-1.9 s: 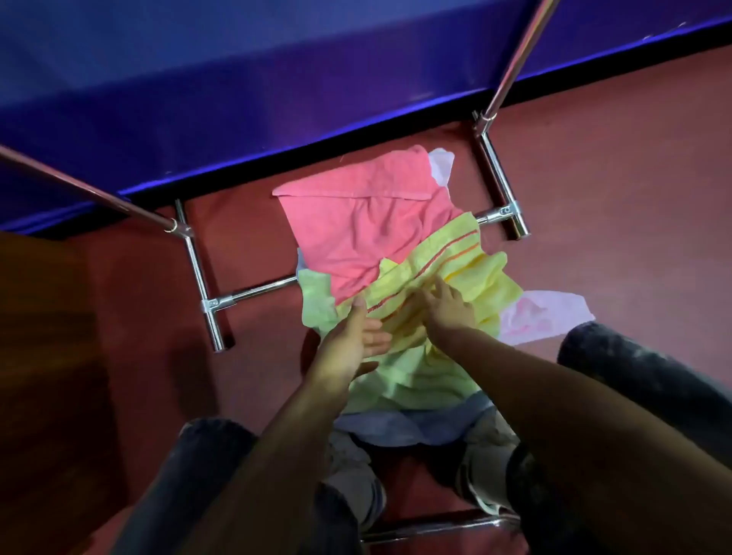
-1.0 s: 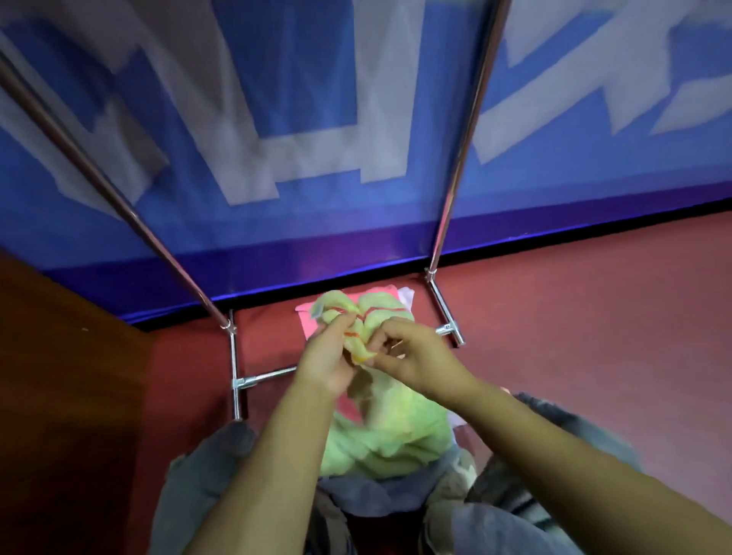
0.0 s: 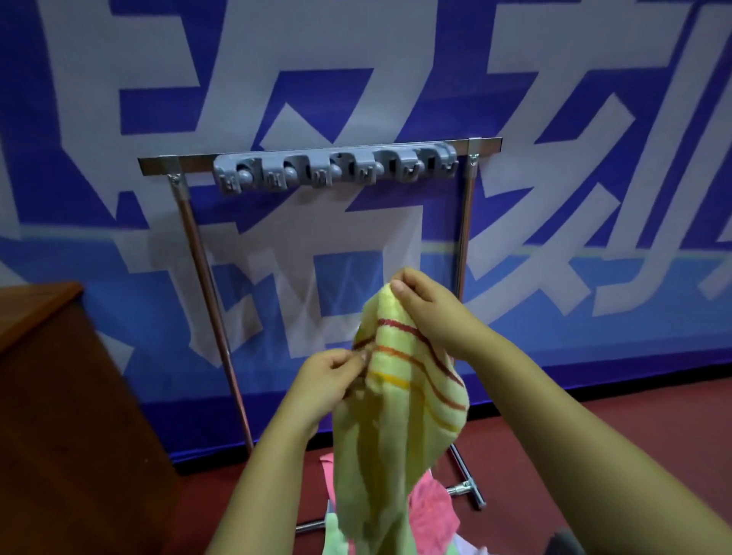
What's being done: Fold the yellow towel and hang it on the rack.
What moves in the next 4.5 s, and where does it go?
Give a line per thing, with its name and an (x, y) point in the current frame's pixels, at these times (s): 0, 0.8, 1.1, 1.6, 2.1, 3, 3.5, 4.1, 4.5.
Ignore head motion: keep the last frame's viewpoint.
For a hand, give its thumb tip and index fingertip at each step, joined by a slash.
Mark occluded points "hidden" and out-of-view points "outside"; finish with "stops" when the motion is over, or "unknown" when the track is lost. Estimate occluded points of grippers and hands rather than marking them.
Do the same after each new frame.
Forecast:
yellow striped towel: (391, 412) (366, 393) (363, 380) (359, 371) (373, 391) (382, 401) (386, 396) (398, 386) (376, 376)
left hand: (369, 350)/(375, 370) (274, 305)/(280, 301) (247, 277)/(252, 275) (225, 278)/(230, 280) (285, 294)/(293, 290) (380, 308)/(387, 299) (375, 320)/(391, 303) (350, 373)/(337, 370) (304, 303)/(306, 302)
right hand: (390, 279)/(390, 298) (386, 280)/(392, 283) (427, 300)/(445, 302) (467, 259)/(470, 265) (439, 273)/(431, 279) (387, 300)/(377, 292) (375, 320)/(381, 300) (401, 291)/(400, 288) (426, 270)/(424, 266)

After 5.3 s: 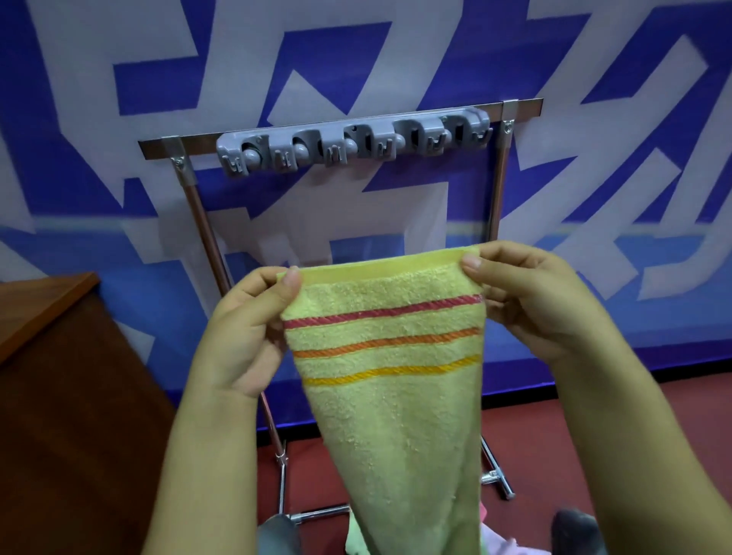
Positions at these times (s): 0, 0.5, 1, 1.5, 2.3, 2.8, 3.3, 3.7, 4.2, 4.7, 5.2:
yellow striped towel: (397, 400) (403, 411) (411, 412) (422, 420) (412, 413) (406, 409) (393, 414) (404, 414) (394, 400) (378, 392) (380, 388)
left hand: (305, 270)/(302, 281) (383, 290)/(387, 284) (393, 302)/(398, 274) (392, 315)/(416, 285) (365, 314)/(364, 315) (370, 293)/(368, 291) (392, 284)/(382, 221) (392, 271)/(396, 252) (379, 252)/(382, 230) (364, 240)/(370, 221) (341, 229)/(348, 211)
right hand: (460, 265)/(457, 266) (407, 285)/(402, 283) (401, 298)/(398, 280) (414, 308)/(400, 287) (427, 299)/(410, 296) (440, 283)/(417, 282) (405, 270)/(383, 257) (404, 361)/(392, 343) (409, 377)/(426, 375) (411, 396)/(389, 392) (403, 397)/(420, 404)

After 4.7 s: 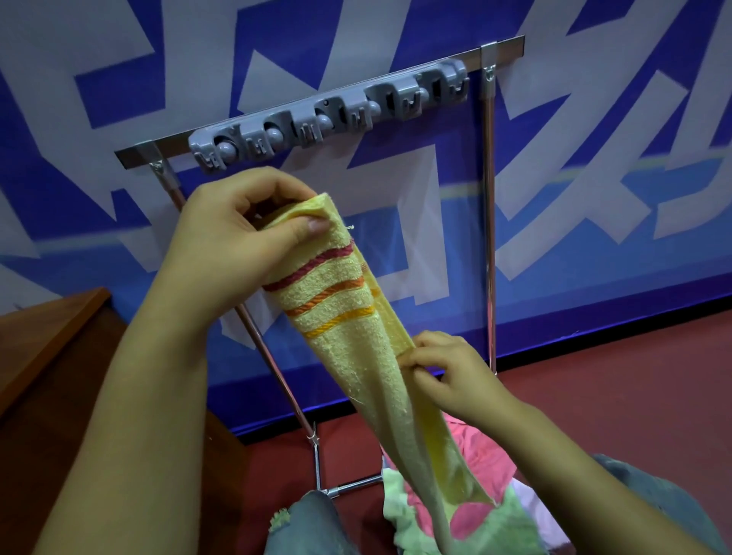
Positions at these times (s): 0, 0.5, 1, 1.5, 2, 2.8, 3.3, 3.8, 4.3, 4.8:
yellow striped towel: (372, 366) (372, 362) (369, 363) (356, 353) (386, 409) (370, 394) (379, 372) (376, 377) (372, 353) (364, 361)
left hand: (329, 216)/(330, 195) (305, 209)/(307, 188) (295, 205)/(298, 179) (315, 168)/(316, 155) (334, 265)/(344, 288) (358, 306)/(353, 262) (316, 280)/(318, 242) (358, 281)/(339, 224) (330, 280)/(306, 226) (330, 256)/(307, 221)
right hand: (412, 366)/(390, 365) (402, 368)/(419, 373) (409, 370)/(393, 361) (402, 392)/(366, 400) (378, 318)/(362, 292) (416, 284)/(404, 238) (376, 298)/(358, 257) (390, 293)/(381, 214) (374, 297)/(352, 250) (380, 270)/(368, 227)

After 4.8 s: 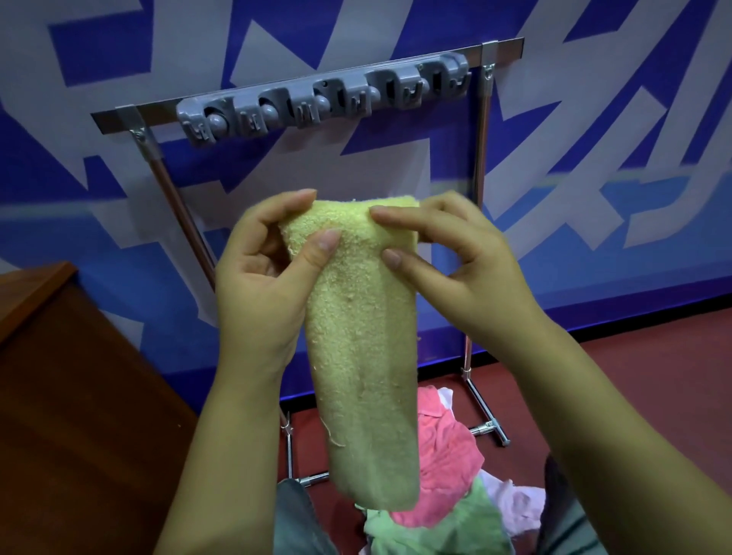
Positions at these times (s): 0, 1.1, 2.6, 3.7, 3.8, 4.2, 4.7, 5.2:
yellow striped towel: (364, 343) (327, 316) (224, 150) (206, 169) (212, 173) (235, 187) (242, 215) (229, 215)
left hand: (336, 235)/(314, 197) (264, 226)/(249, 214) (175, 160)/(178, 112) (169, 127)/(202, 103) (174, 131)/(204, 107) (185, 132)/(201, 117) (172, 162)/(209, 164) (289, 341)/(300, 340)
right hand: (384, 253)/(375, 209) (254, 198)/(246, 209) (255, 91)/(249, 66) (280, 160)/(274, 139) (280, 172)/(274, 153) (279, 192)/(276, 174) (269, 237)/(268, 222) (344, 343)/(339, 336)

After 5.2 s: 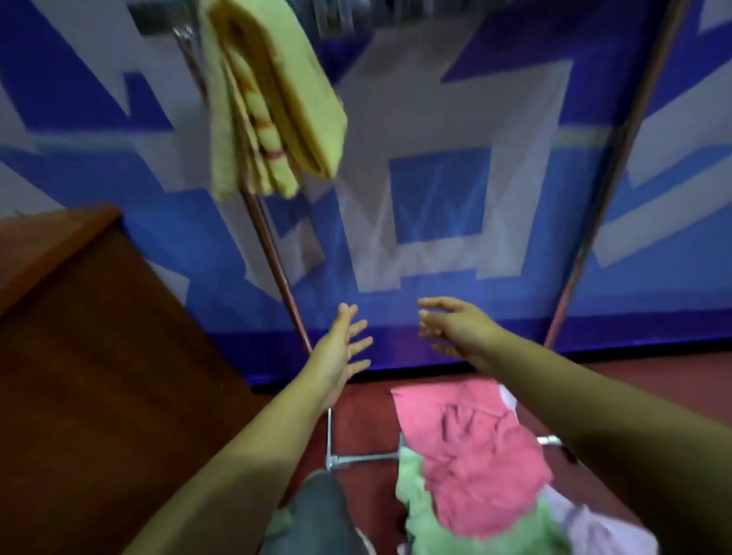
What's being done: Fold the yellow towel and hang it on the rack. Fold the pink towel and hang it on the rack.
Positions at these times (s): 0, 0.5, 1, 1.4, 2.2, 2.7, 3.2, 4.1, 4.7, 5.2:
pink towel: (471, 452) (471, 452) (471, 452) (471, 443) (509, 413) (530, 350) (514, 329) (479, 324) (493, 374) (507, 508)
left hand: (345, 304)/(357, 304) (449, 446)/(454, 455) (457, 474)/(462, 485) (465, 483)/(468, 487) (506, 398)/(508, 381) (428, 264)/(444, 272) (381, 201)/(394, 211) (265, 195)/(280, 187) (403, 233)/(407, 231) (546, 366)/(544, 367)
right hand: (417, 315)/(410, 305) (512, 489)/(514, 485) (498, 531)/(492, 520) (496, 505)/(485, 495) (497, 374)/(517, 363) (605, 237)/(587, 229) (677, 229)/outside outside (650, 196)/(647, 215) (556, 354)/(545, 376)

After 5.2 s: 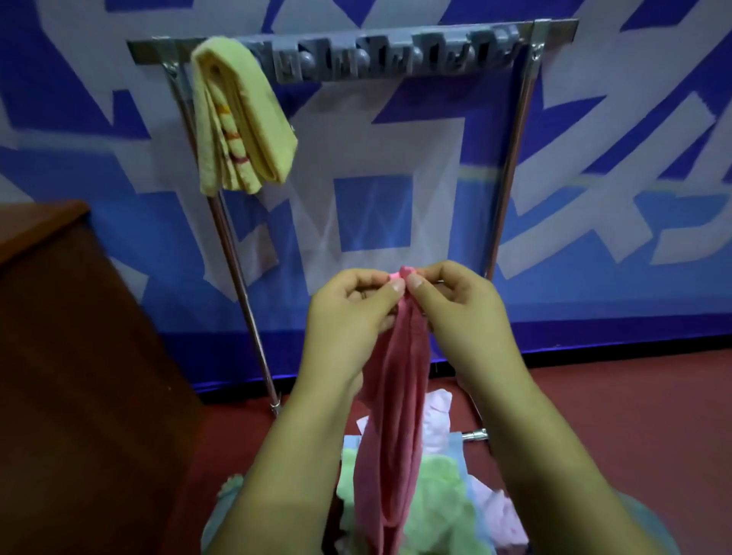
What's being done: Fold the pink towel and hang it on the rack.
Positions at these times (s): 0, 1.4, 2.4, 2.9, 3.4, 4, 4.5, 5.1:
pink towel: (395, 412) (429, 424) (416, 398) (427, 380) (425, 417) (417, 417) (424, 416) (432, 410)
left hand: (400, 282)/(398, 281) (429, 384)/(410, 327) (337, 304)/(340, 293) (326, 276)/(318, 275) (393, 293)/(396, 304) (407, 309)/(418, 307) (407, 313)/(404, 299) (413, 323)/(391, 322)
right hand: (405, 272)/(398, 286) (451, 320)/(449, 327) (502, 282)/(500, 287) (523, 254)/(518, 262) (448, 289)/(446, 296) (411, 328)/(416, 313) (442, 318)/(438, 311) (465, 311)/(458, 307)

